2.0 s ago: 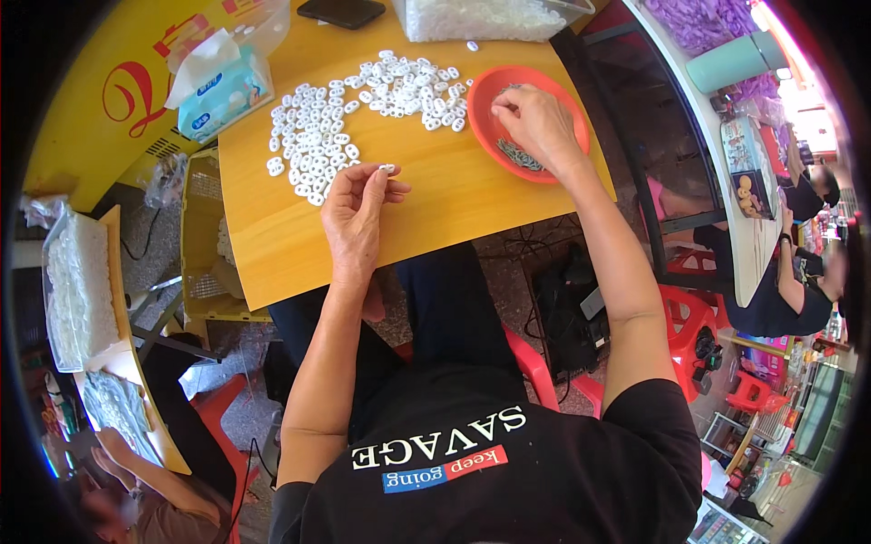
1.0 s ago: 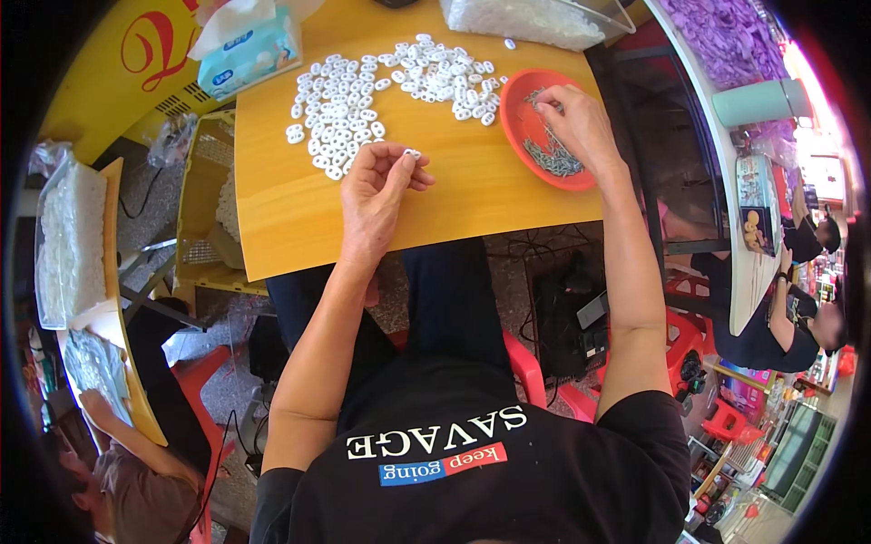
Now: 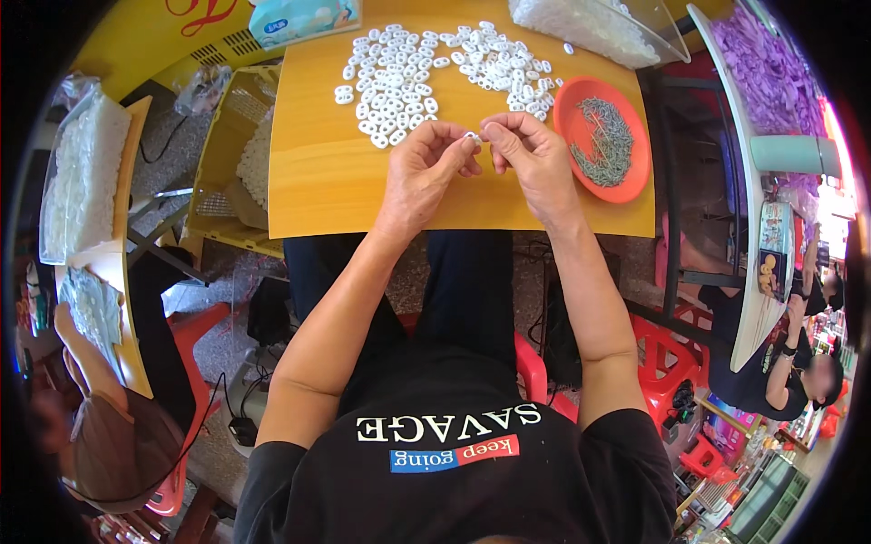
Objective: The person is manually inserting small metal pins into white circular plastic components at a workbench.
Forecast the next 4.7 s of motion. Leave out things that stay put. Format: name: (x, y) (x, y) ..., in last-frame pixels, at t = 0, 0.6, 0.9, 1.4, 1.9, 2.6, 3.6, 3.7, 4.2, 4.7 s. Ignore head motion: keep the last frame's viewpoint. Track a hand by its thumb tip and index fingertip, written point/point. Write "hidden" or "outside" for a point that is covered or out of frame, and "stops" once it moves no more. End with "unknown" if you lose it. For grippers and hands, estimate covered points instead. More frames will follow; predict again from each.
right hand: (492, 128)/(485, 127) (485, 133)/(480, 137) (480, 135)/(477, 139) (488, 136)/(489, 136) (480, 138)/(486, 137) (483, 141)/(491, 141) (488, 143)/(496, 143) stops

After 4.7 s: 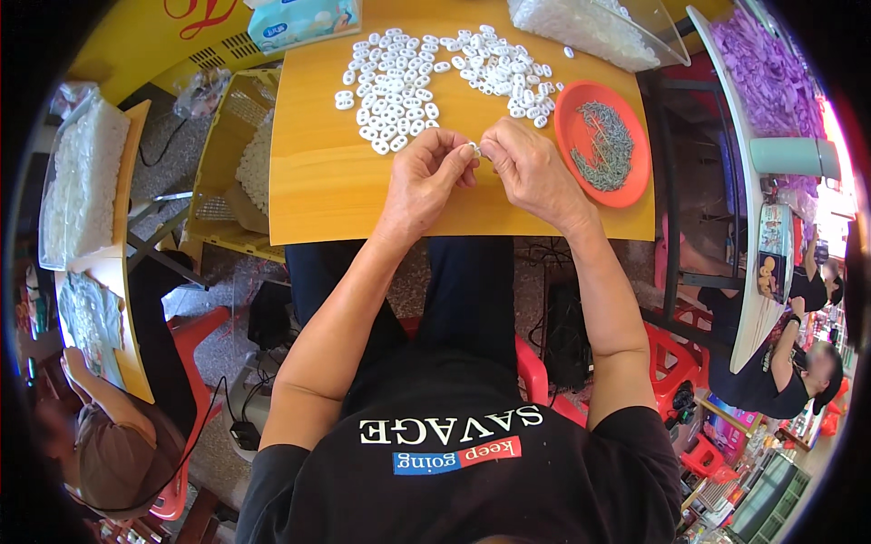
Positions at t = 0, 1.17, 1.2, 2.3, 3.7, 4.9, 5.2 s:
white plastic component: (540, 121) (516, 117) (515, 117) (481, 131) (485, 133) (502, 125) (487, 137)
right hand: (488, 146)/(499, 147) (522, 119)/(527, 112) (521, 119)/(525, 112) (491, 135)/(490, 122) (496, 138)/(493, 122) (507, 128)/(504, 119) (497, 136)/(493, 125)

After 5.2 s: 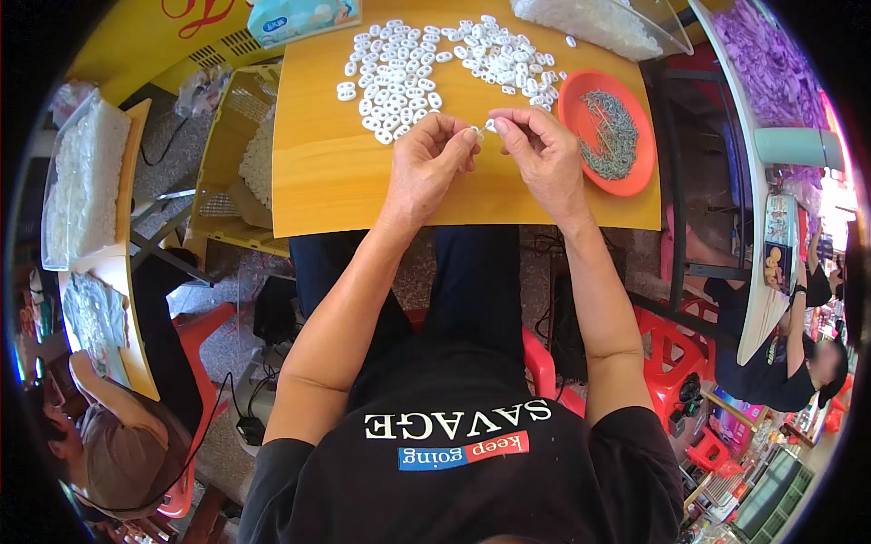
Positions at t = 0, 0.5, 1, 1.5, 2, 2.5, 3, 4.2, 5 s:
white plastic component: (476, 132) (475, 132) (475, 132) (479, 134) (480, 132) (474, 129) (473, 130) (464, 167) (287, 149)
white plastic component: (493, 125) (495, 126) (485, 133) (504, 122) (494, 122) (482, 122) (481, 124) (470, 162) (289, 147)
left hand: (472, 131)/(471, 134) (472, 131)/(471, 134) (474, 133)/(472, 136) (476, 133)/(474, 137) (476, 132)/(474, 136) (472, 128)/(471, 132) (470, 127)/(470, 133) (480, 177)/(494, 153) (298, 152)/(304, 136)
right hand: (503, 125)/(498, 114) (507, 127)/(499, 115) (498, 136)/(493, 126) (511, 128)/(504, 112) (505, 128)/(501, 115) (492, 132)/(492, 117) (488, 132)/(489, 119) (491, 171)/(495, 119) (487, 188)/(477, 160)

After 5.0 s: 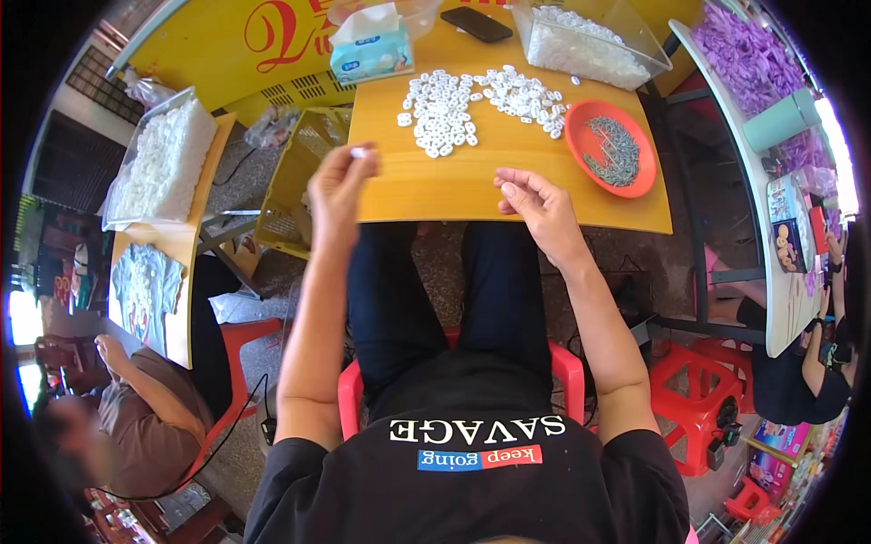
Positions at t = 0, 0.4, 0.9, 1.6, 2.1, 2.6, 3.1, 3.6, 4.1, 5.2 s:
left hand: (366, 156)/(370, 147) (311, 166)/(286, 153) (457, 152)/(459, 139) (484, 147)/(486, 139) (478, 148)/(480, 147) (482, 151)/(483, 151) (483, 155)/(483, 154) (478, 149)/(481, 151) (478, 150)/(480, 151) (485, 146)/(488, 148)
right hand: (507, 186)/(500, 170) (523, 134)/(520, 128) (504, 133)/(506, 129) (501, 138)/(497, 137) (491, 150)/(489, 144) (544, 143)/(545, 141) (599, 143)/(603, 146) (606, 131)/(611, 133) (596, 143)/(600, 143) (498, 140)/(494, 144)

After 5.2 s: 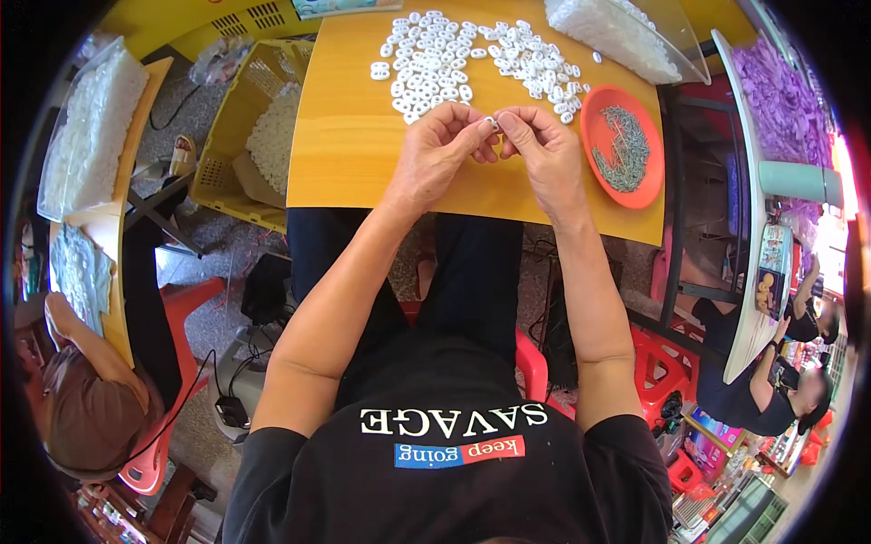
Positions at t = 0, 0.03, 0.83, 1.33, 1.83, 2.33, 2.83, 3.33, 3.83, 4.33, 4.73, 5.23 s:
white plastic component: hidden hidden hidden hidden (529, 86) (519, 105) (500, 113) stops
right hand: (505, 117)/(496, 119) (505, 118)/(496, 120) (506, 124)/(511, 123) (499, 129)/(503, 131) (533, 93)/(539, 86) (516, 110)/(517, 98) (510, 113)/(511, 111) (515, 122)/(510, 112) stops

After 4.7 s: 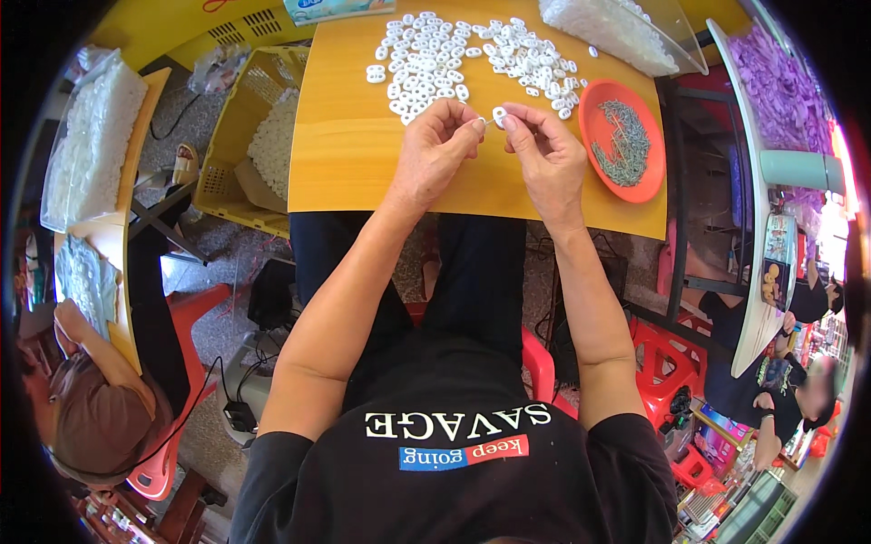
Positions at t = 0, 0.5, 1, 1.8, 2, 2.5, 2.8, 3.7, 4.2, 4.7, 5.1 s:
white plastic component: (480, 120) (482, 122) (480, 121) (482, 132) (476, 134) (305, 93) hidden hidden hidden hidden hidden
white plastic component: (499, 117) (500, 116) (487, 117) (484, 130) (478, 131) (307, 94) hidden hidden hidden hidden hidden
white plastic component: hidden hidden hidden hidden hidden hidden (526, 91) (494, 126) stops
left hand: (482, 123)/(477, 124) (482, 123)/(477, 128) (479, 120)/(475, 124) (484, 134)/(503, 122) (477, 136)/(500, 131) (316, 96)/(321, 83) (249, 110)/(223, 95) (493, 126)/(494, 128) (482, 122)/(484, 124) stops
right hand: (509, 121)/(507, 108) (509, 122)/(507, 110) (497, 123)/(497, 112) (505, 137)/(510, 93) (497, 140)/(507, 95) (512, 110)/(509, 101) (534, 98)/(535, 93) (506, 130)/(512, 133) (627, 122)/(630, 120) (611, 124)/(612, 123) (602, 125)/(607, 127)

